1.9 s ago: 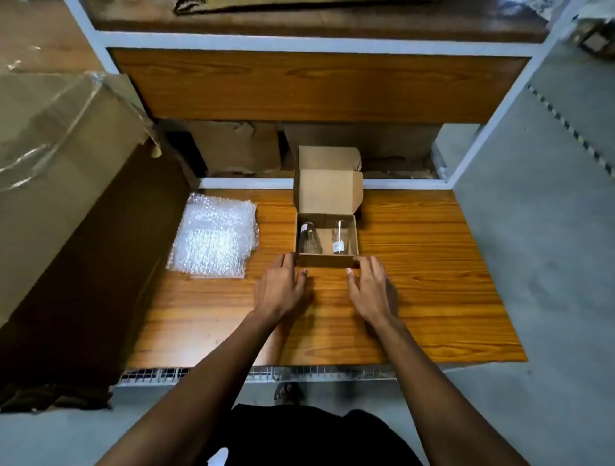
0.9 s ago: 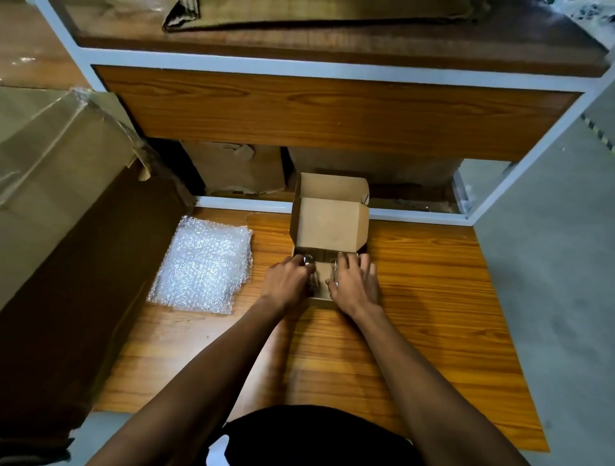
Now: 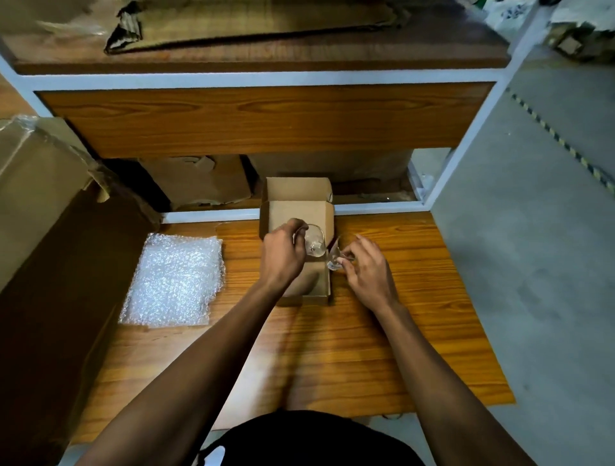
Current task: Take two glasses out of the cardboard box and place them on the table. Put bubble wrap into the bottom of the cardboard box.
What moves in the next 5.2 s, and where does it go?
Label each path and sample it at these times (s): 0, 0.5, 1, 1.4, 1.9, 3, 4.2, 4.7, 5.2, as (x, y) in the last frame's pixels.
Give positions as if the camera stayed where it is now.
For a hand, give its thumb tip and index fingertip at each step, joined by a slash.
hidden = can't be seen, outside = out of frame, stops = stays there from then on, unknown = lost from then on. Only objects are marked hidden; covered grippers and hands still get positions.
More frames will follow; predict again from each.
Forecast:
clear drinking glass: (312, 241) (366, 267) (372, 264) (379, 268) (380, 265) stops
clear drinking glass: (335, 257) (399, 276) (399, 269) (397, 267) (399, 266) (406, 265) stops
left hand: (303, 228)/(305, 223) (366, 269)/(370, 247) (373, 268)/(374, 239) (380, 277)/(382, 242) (381, 278)/(377, 242) (271, 318)/(270, 280) (201, 295)/(190, 286) (200, 292)/(193, 283) (203, 288)/(201, 281)
right hand: (342, 261)/(344, 256) (402, 283)/(401, 275) (410, 286)/(406, 253) (410, 282)/(406, 248) (412, 283)/(407, 247) (328, 302)/(322, 273) (241, 289)/(241, 280) (245, 289)/(243, 280) (202, 266)/(203, 267)

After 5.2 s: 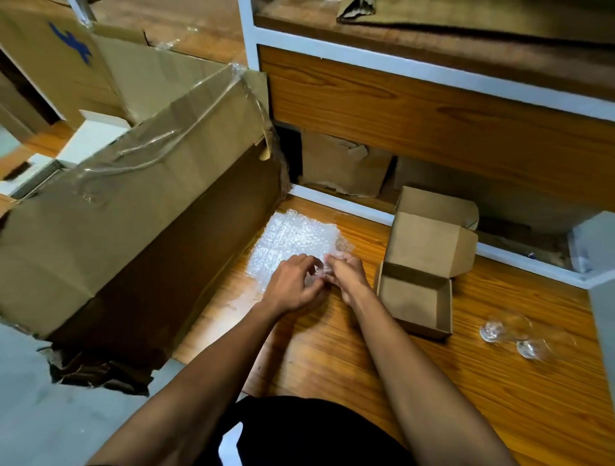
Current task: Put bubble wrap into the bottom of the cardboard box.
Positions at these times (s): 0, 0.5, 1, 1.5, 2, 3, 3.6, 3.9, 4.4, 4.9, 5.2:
bubble wrap sheet: (298, 246) (317, 269) (330, 256) (359, 270) (389, 281) (425, 307) (431, 306) (422, 298) (415, 298) (418, 299) (412, 299)
left hand: (322, 276)/(319, 268) (289, 251)/(281, 241) (298, 237)/(308, 236) (338, 252)/(333, 247) (359, 257)/(358, 245) (402, 280)/(392, 285) (397, 300)/(392, 269) (391, 284)/(377, 272) (387, 279)/(385, 275) (413, 295)/(407, 284) (414, 303)/(398, 299)
right hand: (325, 254)/(325, 255) (335, 268)/(340, 261) (345, 256)/(362, 249) (388, 268)/(390, 262) (423, 285)/(450, 269) (469, 297)/(464, 297) (474, 291)/(483, 281) (452, 302)/(455, 291) (447, 302)/(443, 294) (434, 308)/(427, 293) (427, 308)/(418, 297)

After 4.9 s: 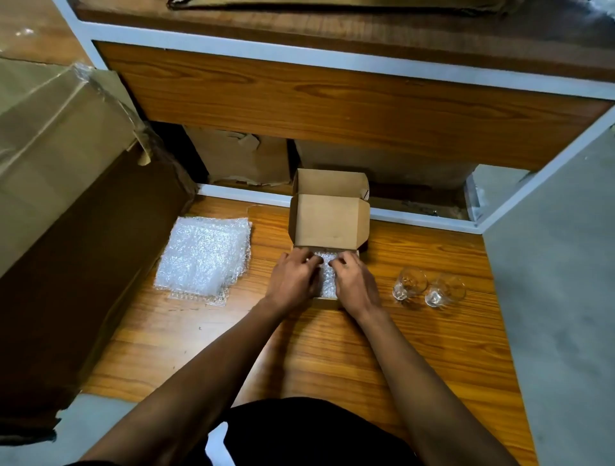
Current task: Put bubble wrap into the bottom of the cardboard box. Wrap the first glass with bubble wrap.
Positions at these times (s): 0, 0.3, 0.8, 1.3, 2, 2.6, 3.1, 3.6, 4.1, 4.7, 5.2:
bubble wrap sheet: (326, 275) (324, 275) (322, 270) (321, 276) (323, 276) (325, 277) (325, 276) (326, 276) (325, 276) (334, 285) (334, 285)
left hand: (318, 272)/(315, 262) (322, 279)/(312, 278) (324, 282)/(316, 271) (326, 311)/(318, 274) (320, 313)/(320, 272) (311, 318)/(310, 298) (318, 317)/(320, 277) (319, 311)/(320, 271) (308, 307)/(318, 273) (265, 294)/(271, 265) (194, 265)/(175, 246)
right hand: (343, 279)/(335, 267) (338, 281)/(331, 272) (328, 282)/(332, 265) (318, 300)/(329, 271) (322, 306)/(330, 273) (339, 309)/(333, 305) (324, 319)/(330, 275) (321, 311)/(330, 272) (318, 305)/(329, 274) (287, 277)/(291, 271) (225, 252)/(234, 233)

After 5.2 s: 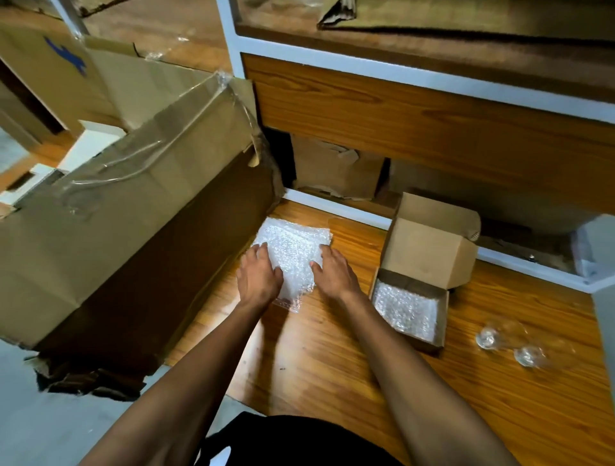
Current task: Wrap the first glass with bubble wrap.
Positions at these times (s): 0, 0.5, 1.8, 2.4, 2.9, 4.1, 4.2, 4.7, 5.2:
bubble wrap sheet: (293, 254) (293, 255) (359, 275) (398, 293) (405, 319) (441, 310) (439, 307) (445, 329) (462, 325)
left hand: (278, 268)/(263, 246) (285, 258)/(272, 245) (351, 271)/(330, 257) (375, 295)/(374, 284) (370, 293)/(386, 299) (431, 305)/(429, 290) (428, 300)/(415, 276) (431, 312)/(441, 308) (436, 305)/(454, 314)
right hand: (311, 261)/(321, 244) (308, 247)/(313, 239) (371, 276)/(380, 265) (409, 307)/(416, 288) (448, 309)/(425, 311) (452, 309)/(444, 292) (453, 308)/(447, 291) (462, 321)/(460, 313) (481, 322)/(474, 313)

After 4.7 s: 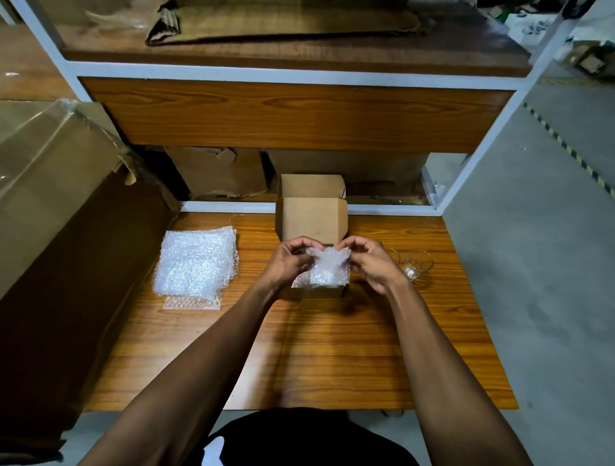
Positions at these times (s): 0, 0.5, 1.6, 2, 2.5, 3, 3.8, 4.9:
clear drinking glass: (393, 257) (393, 257) (393, 257) (393, 257) (390, 263) (389, 263) (382, 264) (381, 264)
bubble wrap sheet: (329, 266) (340, 260) (372, 238) (376, 246) (383, 255) (383, 260) stops
left hand: (317, 259)/(322, 251) (321, 253)/(335, 254) (383, 248)/(374, 226) (385, 249)/(382, 234) (390, 254)/(391, 242) (386, 257)/(388, 248) (388, 269)/(377, 268) (392, 263)/(380, 272)
right hand: (341, 257)/(337, 250) (355, 253)/(349, 248) (388, 232)/(383, 229) (399, 238)/(394, 226) (385, 274)/(388, 247) (381, 275)/(386, 251) (380, 276)/(386, 256) (381, 274)/(386, 257)

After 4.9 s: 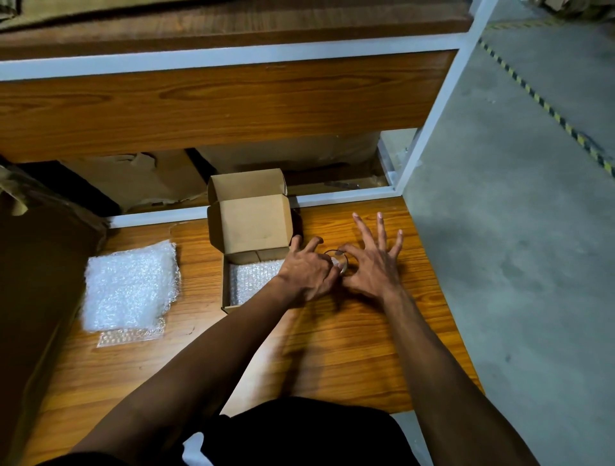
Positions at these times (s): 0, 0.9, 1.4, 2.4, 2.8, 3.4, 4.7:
bubble wrap sheet: (130, 287) (130, 287) (130, 287) (130, 287) (130, 287) (132, 288) (263, 267)
left hand: (342, 266)/(333, 274) (338, 274)/(331, 272) (348, 281)/(332, 275) (183, 276)/(174, 274) (140, 278)/(133, 255) (143, 260)/(139, 252) (216, 267)/(231, 254)
right hand: (333, 277)/(340, 255) (332, 278)/(340, 255) (330, 279)/(341, 256) (213, 285)/(221, 277) (165, 286)/(164, 269) (146, 278)/(157, 242) (305, 262)/(291, 252)

